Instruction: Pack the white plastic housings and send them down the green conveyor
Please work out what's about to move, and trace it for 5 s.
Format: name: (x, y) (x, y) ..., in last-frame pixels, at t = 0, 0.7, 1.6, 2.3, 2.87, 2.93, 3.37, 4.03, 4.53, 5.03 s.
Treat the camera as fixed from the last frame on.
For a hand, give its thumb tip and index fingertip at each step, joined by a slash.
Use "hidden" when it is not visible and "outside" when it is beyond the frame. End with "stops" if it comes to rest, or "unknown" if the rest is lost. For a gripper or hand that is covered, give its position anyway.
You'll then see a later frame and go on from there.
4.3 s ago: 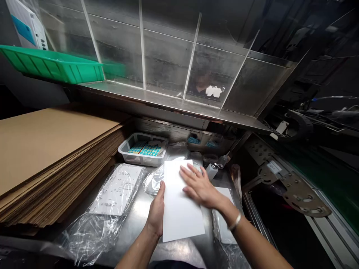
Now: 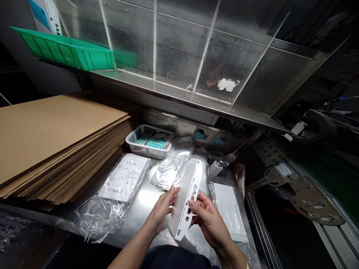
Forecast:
white plastic housing: (187, 198) (185, 200) (184, 194) (184, 194) (184, 196) (184, 196) (184, 196) (179, 197) (177, 197) (158, 207)
small white wiping cloth: hidden hidden hidden hidden hidden hidden hidden (197, 170) (189, 172) (195, 166)
left hand: (174, 187)/(180, 187) (174, 186)/(179, 185) (175, 193)/(179, 189) (176, 193)/(180, 188) (175, 196)/(179, 190) stops
right hand: (191, 200)/(186, 196) (189, 202)/(184, 197) (186, 198)/(182, 195) (187, 195)/(182, 193) (187, 197)/(182, 193) (187, 197)/(182, 193) (187, 197)/(182, 193) (198, 171)/(196, 168) (194, 177)/(191, 176) (195, 167)/(194, 165)

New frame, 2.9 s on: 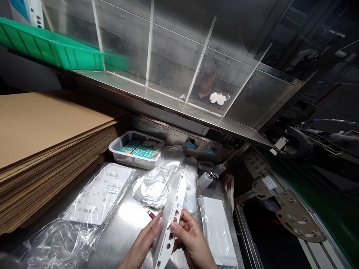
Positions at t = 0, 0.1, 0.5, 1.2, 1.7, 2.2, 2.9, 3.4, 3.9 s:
white plastic housing: (171, 220) (171, 220) (171, 220) (166, 220) (162, 220) (137, 236) (113, 234) (90, 254) (131, 215)
small white wiping cloth: hidden hidden hidden (186, 185) (182, 190) (186, 179) (189, 175) stops
clear plastic bag: hidden hidden hidden hidden hidden hidden (159, 189) (149, 189) (152, 192)
right hand: (174, 223)/(169, 216) (173, 223)/(168, 216) (173, 223)/(169, 216) (187, 185)/(186, 182) (183, 194)/(181, 193) (185, 181)/(184, 178) (186, 183)/(186, 177) (147, 202)/(143, 203) (155, 180)/(157, 186)

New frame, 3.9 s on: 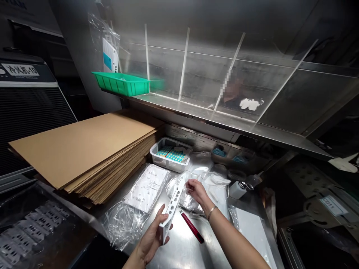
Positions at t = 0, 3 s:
white plastic housing: (173, 205) (265, 246)
clear plastic bag: (186, 191) (265, 258)
left hand: (167, 213)/(165, 207) (212, 192)/(217, 197)
right hand: (189, 181)/(190, 186) (294, 192)/(283, 186)

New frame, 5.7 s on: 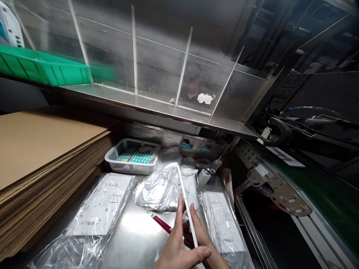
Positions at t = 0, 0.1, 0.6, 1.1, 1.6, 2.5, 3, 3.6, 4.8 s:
white plastic housing: (187, 207) (188, 208) (195, 219) (182, 209) (180, 209) (180, 210) (180, 212) (181, 210) (167, 198)
small white wiping cloth: (189, 173) (189, 173) (189, 173) (189, 173) hidden hidden hidden hidden (202, 169)
left hand: (204, 246)/(178, 198) (199, 234)/(176, 197) (191, 227)/(197, 216) unknown
right hand: (195, 206)/(180, 212) (195, 207)/(182, 210) (196, 214)/(193, 203) (196, 199)/(189, 200) (190, 209)/(185, 204) (182, 223)/(175, 213) (181, 225)/(174, 213) (182, 225)/(176, 214) (202, 173)/(200, 171)

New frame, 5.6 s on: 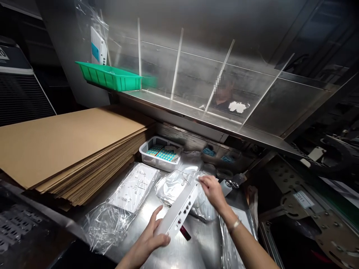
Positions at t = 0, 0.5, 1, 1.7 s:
white plastic housing: (179, 211) hidden hidden (175, 198)
right hand: (200, 189)/(195, 186) (171, 199)/(170, 199) (171, 192)/(174, 196) (186, 175)/(183, 176)

